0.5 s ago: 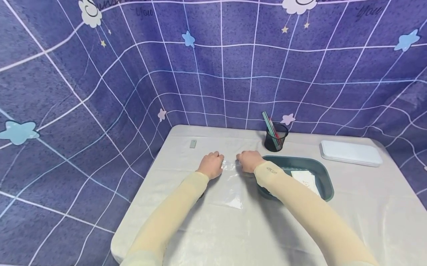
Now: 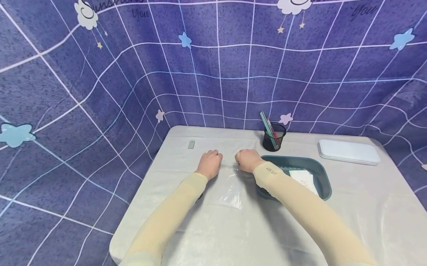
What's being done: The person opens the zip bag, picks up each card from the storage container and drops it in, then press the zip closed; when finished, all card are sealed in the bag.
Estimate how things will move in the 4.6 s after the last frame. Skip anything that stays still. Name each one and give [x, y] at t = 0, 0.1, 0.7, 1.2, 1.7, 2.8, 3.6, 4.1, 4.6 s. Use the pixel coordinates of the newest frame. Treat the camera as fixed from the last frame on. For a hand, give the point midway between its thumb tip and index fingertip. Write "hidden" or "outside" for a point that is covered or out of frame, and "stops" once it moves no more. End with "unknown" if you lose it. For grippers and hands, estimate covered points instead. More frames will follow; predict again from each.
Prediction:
clear plastic zip bag: [227, 183] [228, 182] [231, 167] [231, 149] [233, 159] [234, 167] [230, 164] [237, 169] [238, 164]
left hand: [215, 161] [216, 160] [216, 145] [218, 137] [213, 148] [227, 169] [225, 169] [232, 171] [236, 172]
right hand: [235, 164] [236, 163] [236, 148] [239, 143] [244, 159] [239, 172] [232, 176] [233, 170] [237, 171]

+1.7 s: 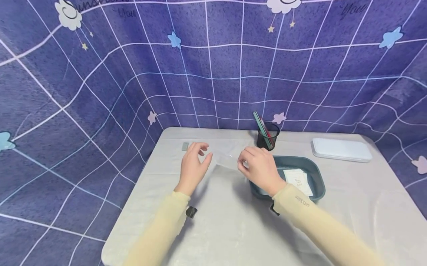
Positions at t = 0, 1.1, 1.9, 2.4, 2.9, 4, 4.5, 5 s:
clear plastic zip bag: [226, 160] [228, 168] [224, 166] [231, 170] [232, 165] [233, 167] [234, 165] [233, 171]
left hand: [205, 150] [220, 171] [218, 171] [225, 173] [229, 174] [216, 176] [212, 176] [222, 165]
right hand: [237, 161] [233, 174] [225, 178] [226, 172] [230, 173] [242, 172] [246, 170] [237, 171]

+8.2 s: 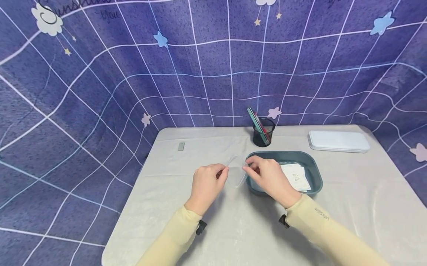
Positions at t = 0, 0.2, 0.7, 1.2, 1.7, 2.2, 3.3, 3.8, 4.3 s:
right hand: [240, 165] [240, 166] [254, 163] [279, 159] [287, 170] [288, 177] [287, 169] [293, 163] [295, 169]

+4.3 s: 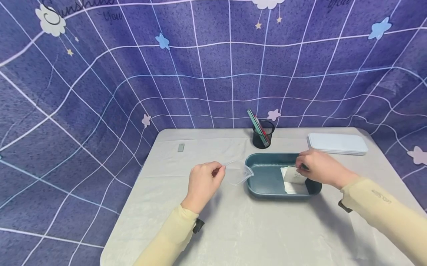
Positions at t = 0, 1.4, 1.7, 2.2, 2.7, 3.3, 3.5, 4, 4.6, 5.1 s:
white paper card: [296, 176] [267, 162] [257, 168] [241, 168] [234, 170] [233, 170] [233, 170] [235, 169] stops
right hand: [294, 170] [270, 162] [256, 165] [242, 170] [234, 171] [235, 170] [235, 170] [238, 169] [267, 155] [284, 163]

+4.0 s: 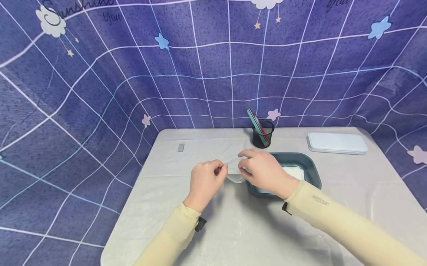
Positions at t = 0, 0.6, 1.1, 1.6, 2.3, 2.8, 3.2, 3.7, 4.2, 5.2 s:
white paper card: [296, 173] [296, 173] [296, 173] [293, 181] [291, 181] [291, 179] [292, 176] [291, 175] [277, 163] [246, 173]
right hand: [237, 169] [267, 154] [284, 163] [285, 176] [283, 176] [282, 172] [287, 166] [287, 166] [279, 162] [255, 169]

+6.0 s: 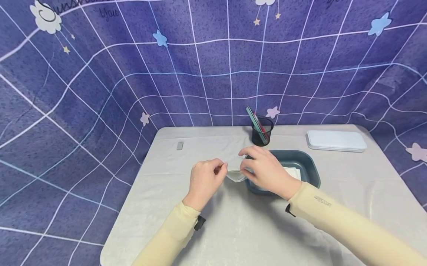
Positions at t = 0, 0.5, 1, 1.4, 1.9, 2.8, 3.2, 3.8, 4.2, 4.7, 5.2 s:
right hand: [237, 170] [233, 173] [235, 174] [237, 169] [262, 157] [282, 168] [282, 178] [281, 175] [282, 174] [288, 166] [291, 170]

